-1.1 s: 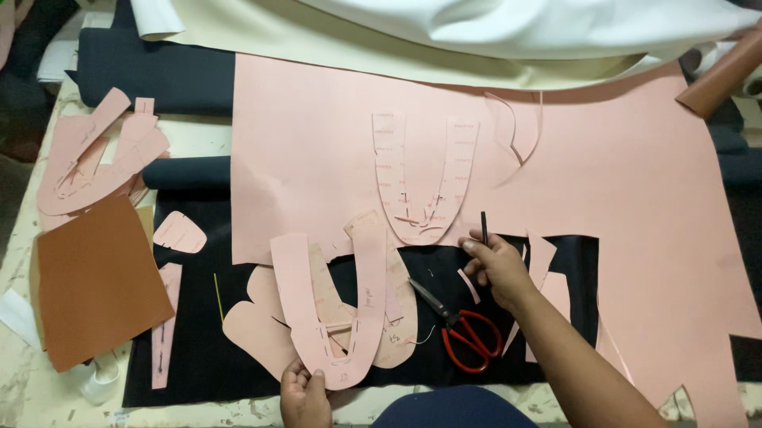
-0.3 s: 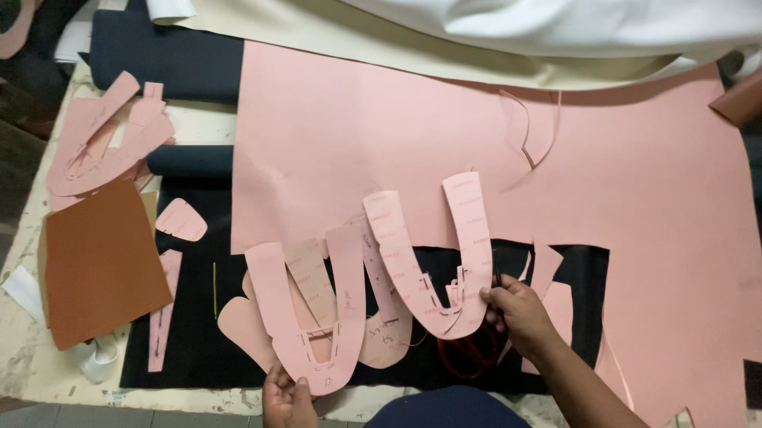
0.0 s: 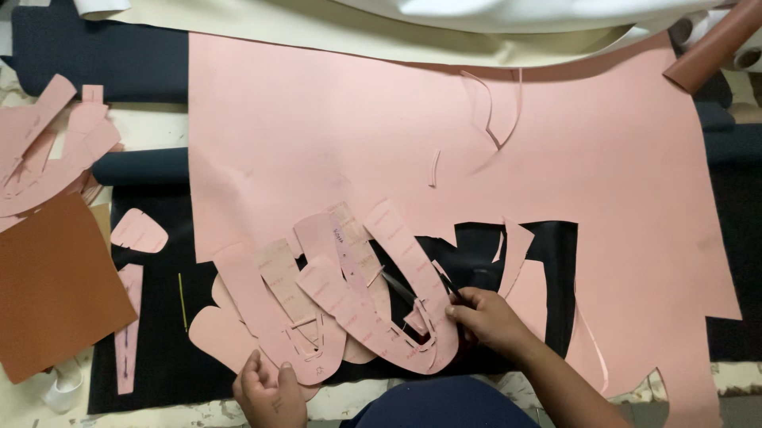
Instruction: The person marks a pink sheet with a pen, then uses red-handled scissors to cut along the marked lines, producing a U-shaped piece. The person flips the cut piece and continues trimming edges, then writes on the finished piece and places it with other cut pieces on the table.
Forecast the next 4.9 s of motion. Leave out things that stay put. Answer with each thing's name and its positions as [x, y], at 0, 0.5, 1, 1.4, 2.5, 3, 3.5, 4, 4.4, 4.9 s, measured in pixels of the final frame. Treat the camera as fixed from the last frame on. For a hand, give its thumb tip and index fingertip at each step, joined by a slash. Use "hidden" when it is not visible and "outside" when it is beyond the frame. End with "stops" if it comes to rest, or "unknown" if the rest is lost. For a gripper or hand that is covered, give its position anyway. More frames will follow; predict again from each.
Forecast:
black pen: [450, 285] [513, 219] [508, 193] [503, 144] [469, 281] [597, 196] [598, 187] [364, 274] [370, 271] [264, 310]
pink U-shaped piece with printed marks: [399, 321] [403, 276] [403, 276] [403, 276] [437, 286] [553, 191] [539, 160] stops
pink U-shaped pattern with handwriting: [292, 321] [279, 295] [279, 295] [279, 295] [310, 326] [306, 345] [297, 337] [301, 325] [253, 329] [253, 329]
large pink sheet: [464, 155] [477, 143] [470, 120] [463, 98] [398, 106] stops
red-handled scissors: [411, 300] [411, 300] [411, 300] [411, 300] [461, 300] [542, 235] stops
pink pattern with rounded lobes: [226, 333] [226, 333] [226, 333] [226, 333] [241, 354] [225, 372] [220, 338] [226, 336] [287, 339] [287, 339]
narrow pink labeled strip: [348, 259] [348, 259] [348, 259] [348, 259] [348, 259] [348, 259] [348, 259] [359, 244] [377, 229] [269, 285]
tapered pink slotted strip: [126, 329] [126, 329] [126, 329] [126, 329] [126, 329] [126, 329] [126, 329] [126, 329] [126, 329] [150, 311]
left hand: [285, 367]/[256, 355] [336, 289]/[338, 278] [408, 241]/[402, 233] [378, 277]/[366, 254] [293, 363]/[286, 353] [276, 388]/[270, 374] [303, 357]/[243, 353] [271, 355]/[233, 339] [153, 357]/[126, 343] [153, 350]/[156, 335]
right hand: [450, 309]/[449, 310] [495, 219]/[486, 222] [483, 191]/[481, 190] [473, 145]/[470, 144] [454, 307]/[476, 282] [560, 204]/[581, 199] [555, 195]/[573, 189] [366, 305]/[379, 272] [361, 289]/[381, 276] [244, 333]/[251, 332]

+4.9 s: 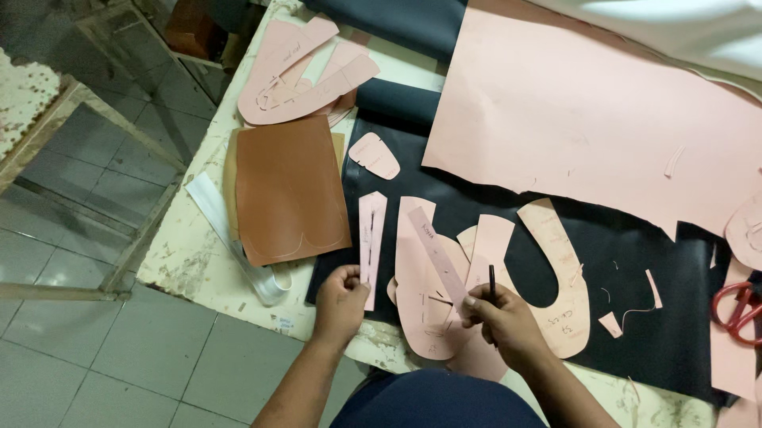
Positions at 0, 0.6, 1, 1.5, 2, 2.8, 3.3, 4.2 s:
black pen: [492, 285] [442, 302] [558, 308] [573, 321] [512, 329] [615, 322] [581, 295] [525, 251]
pink U-shaped pattern with handwriting: [441, 297] [441, 294] [444, 305] [407, 287] [431, 299] [417, 259] [323, 251] [469, 222]
beige U-shaped pattern: [550, 311] [550, 311] [544, 313] [540, 318] [470, 322] [576, 287] [714, 209] [714, 209]
pink pattern with rounded lobes: [458, 315] [458, 315] [458, 315] [458, 315] [433, 324] [542, 277] [650, 196] [650, 196]
narrow pink labeled strip: [438, 259] [317, 290] [388, 298] [357, 299] [367, 284] [353, 247] [256, 284] [323, 319]
tapered pink slotted strip: [370, 247] [336, 268] [397, 272] [385, 263] [373, 254] [351, 216] [250, 252] [306, 305]
left hand: [368, 283]/[366, 270] [348, 330]/[352, 308] [391, 340]/[395, 332] [390, 336]/[384, 330] [382, 317]/[390, 308] [373, 282]/[386, 273] [296, 302]/[294, 279] [344, 353]/[355, 341]
right hand: [469, 299]/[468, 300] [440, 311]/[446, 291] [533, 321]/[584, 295] [545, 333]/[594, 313] [486, 337]/[507, 314] [580, 310]/[583, 321] [507, 298]/[507, 266] [500, 258]/[498, 256]

